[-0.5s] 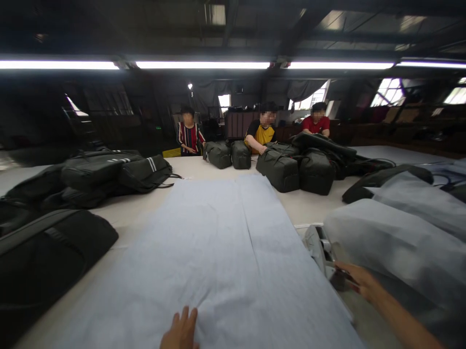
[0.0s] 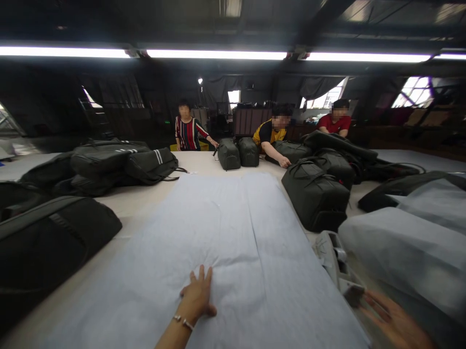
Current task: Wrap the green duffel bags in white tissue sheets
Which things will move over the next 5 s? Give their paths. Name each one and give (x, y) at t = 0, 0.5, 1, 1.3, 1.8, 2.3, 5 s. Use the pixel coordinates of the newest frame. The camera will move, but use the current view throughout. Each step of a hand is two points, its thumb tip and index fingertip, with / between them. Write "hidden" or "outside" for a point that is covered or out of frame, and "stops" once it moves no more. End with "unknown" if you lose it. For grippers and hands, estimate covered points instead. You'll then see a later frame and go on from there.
left hand: (209, 313)/(213, 266) (202, 341)/(209, 288) outside/(158, 316) outside outside outside/(201, 323) outside

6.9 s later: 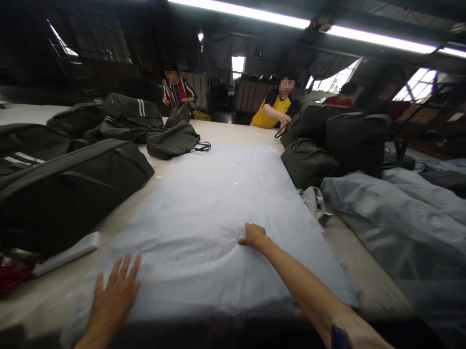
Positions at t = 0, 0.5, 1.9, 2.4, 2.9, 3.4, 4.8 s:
white tissue sheet: (208, 233) (214, 230) (217, 236) (219, 237) (221, 238) (215, 241) hidden
right hand: (242, 244)/(245, 234) (225, 228)/(228, 213) (257, 275)/(255, 251) (332, 206)/(329, 210) (329, 207)/(329, 209) (310, 241)/(312, 243) (337, 214)/(336, 214)

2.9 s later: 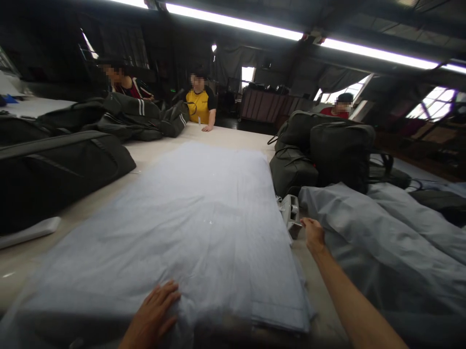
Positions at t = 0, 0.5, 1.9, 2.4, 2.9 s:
white tissue sheet: (182, 238) (171, 240) hidden (170, 236) (182, 243)
left hand: (173, 315)/(181, 296) (169, 326)/(183, 298) unknown
right hand: (302, 217)/(301, 220) (267, 250)/(270, 253) (303, 224)/(304, 226) unknown

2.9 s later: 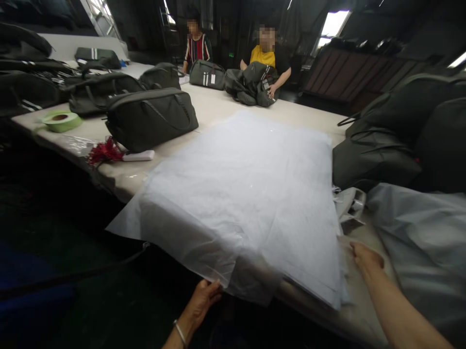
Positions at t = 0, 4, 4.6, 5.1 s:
white tissue sheet: (229, 194) (221, 186) stops
green duffel bag with white stripes: (443, 145) (283, 144) (256, 97) (229, 132)
left hand: (219, 279)/(220, 277) (225, 132)/(243, 136) (232, 120)/(232, 122) unknown
right hand: (349, 230)/(355, 235) (400, 36)/(373, 75) (344, 15)/(334, 63) (267, 108)/(267, 120)

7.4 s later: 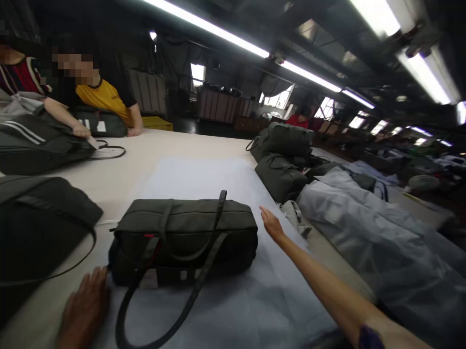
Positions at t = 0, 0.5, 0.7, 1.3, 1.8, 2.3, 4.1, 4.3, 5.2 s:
white tissue sheet: (215, 296) (215, 296) (215, 296) (215, 296) (215, 296) (215, 296) (197, 200) (191, 189) (191, 228)
green duffel bag with white stripes: (186, 240) (186, 240) (186, 240) (199, 238) (199, 247) (192, 250) hidden (191, 253) (191, 253)
left hand: (103, 291)/(106, 274) (104, 295)/(113, 283) (92, 292)/(91, 282) (150, 257)/(155, 267) (211, 276)/(214, 250) (193, 298)/(194, 299) unknown
right hand: (258, 211)/(253, 207) (254, 259)/(246, 244) (257, 251)/(252, 239) (214, 242)/(202, 236) (224, 242)/(225, 245) (213, 192)/(214, 193) (202, 171)/(203, 170) (210, 169)/(212, 171) (244, 240)/(236, 245)

